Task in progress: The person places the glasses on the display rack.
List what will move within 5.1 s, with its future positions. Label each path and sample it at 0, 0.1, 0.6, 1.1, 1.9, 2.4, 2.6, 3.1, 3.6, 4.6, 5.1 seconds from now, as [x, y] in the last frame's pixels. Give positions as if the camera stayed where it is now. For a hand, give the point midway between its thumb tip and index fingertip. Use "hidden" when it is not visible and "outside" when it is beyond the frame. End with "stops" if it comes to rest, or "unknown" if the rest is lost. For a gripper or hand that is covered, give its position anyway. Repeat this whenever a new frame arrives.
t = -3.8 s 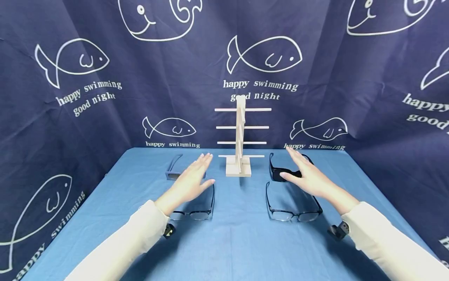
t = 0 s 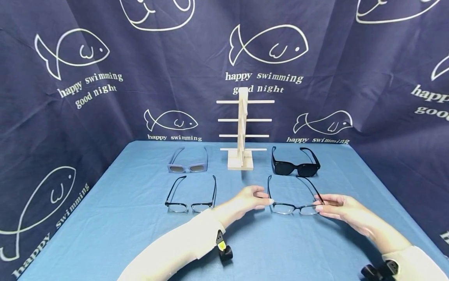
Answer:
thin black-framed eyeglasses: [297, 207] [298, 207] [297, 207] [296, 207] [295, 208] [293, 208] [291, 207] [288, 205] [285, 201] [279, 194] [277, 192]
left hand: [273, 196] [274, 197] [277, 204] [277, 203] [277, 204] [274, 205] [272, 203] [269, 201] [266, 197] [260, 191] [257, 189]
right hand: [325, 203] [325, 203] [323, 205] [323, 206] [324, 208] [321, 207] [320, 206] [318, 203] [315, 200] [309, 192] [305, 190]

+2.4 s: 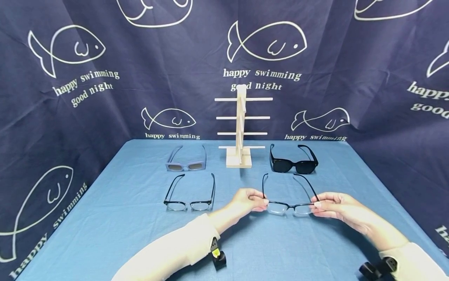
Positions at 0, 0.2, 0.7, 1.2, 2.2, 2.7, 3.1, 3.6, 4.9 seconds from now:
thin black-framed eyeglasses: [291, 205] [290, 204] [287, 202] [284, 198] [278, 192] [276, 190] [273, 188] [268, 185] [254, 178]
left hand: [273, 202] [271, 200] [268, 199] [265, 195] [259, 189] [256, 187] [253, 184] [248, 181] [235, 174]
right hand: [319, 204] [318, 203] [316, 200] [313, 197] [307, 189] [304, 187] [302, 185] [296, 184] [281, 174]

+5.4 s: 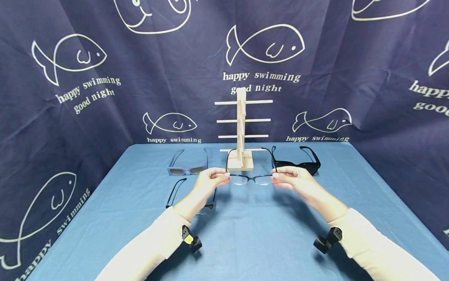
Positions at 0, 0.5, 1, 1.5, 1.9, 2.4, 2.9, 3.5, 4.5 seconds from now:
thin black-framed eyeglasses: [251, 178] [248, 174] [248, 172] [245, 170] [244, 167] [243, 166] [243, 165] stops
left hand: [233, 174] [231, 171] [230, 170] [229, 167] [228, 165] [228, 163] stops
right hand: [278, 174] [275, 170] [273, 168] [271, 166] [268, 164] [267, 163] stops

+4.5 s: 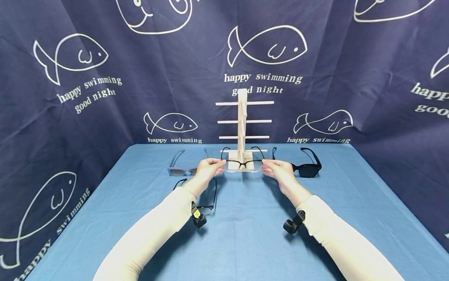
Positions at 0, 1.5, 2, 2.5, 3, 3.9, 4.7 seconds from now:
left hand: [229, 162] [224, 172] [222, 174] [220, 177] [216, 179] [202, 180] [194, 181]
right hand: [268, 161] [272, 169] [272, 170] [271, 173] [268, 176] [260, 180] [254, 184]

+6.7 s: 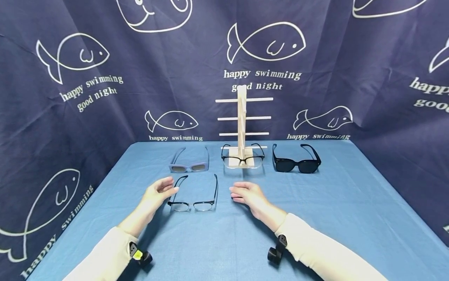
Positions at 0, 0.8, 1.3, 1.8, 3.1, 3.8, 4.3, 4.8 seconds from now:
left hand: [178, 183] [176, 190] [176, 193] [177, 195] [177, 199] [176, 198] [178, 195] [179, 194]
right hand: [236, 187] [228, 188] [223, 191] [218, 197] [216, 203] [217, 201] [220, 197] [222, 195]

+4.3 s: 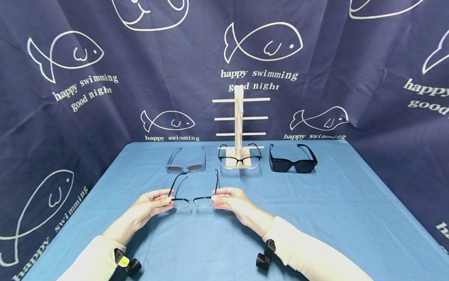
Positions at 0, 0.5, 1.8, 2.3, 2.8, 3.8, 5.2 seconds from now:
black half-rim eyeglasses with metal bridge: [192, 198] [193, 197] [197, 190] [198, 186] [200, 182] [206, 176] [224, 162]
left hand: [174, 196] [175, 195] [177, 187] [177, 183] [180, 178] [185, 171] [203, 158]
right hand: [217, 197] [219, 195] [224, 187] [226, 184] [230, 179] [237, 173] [253, 161]

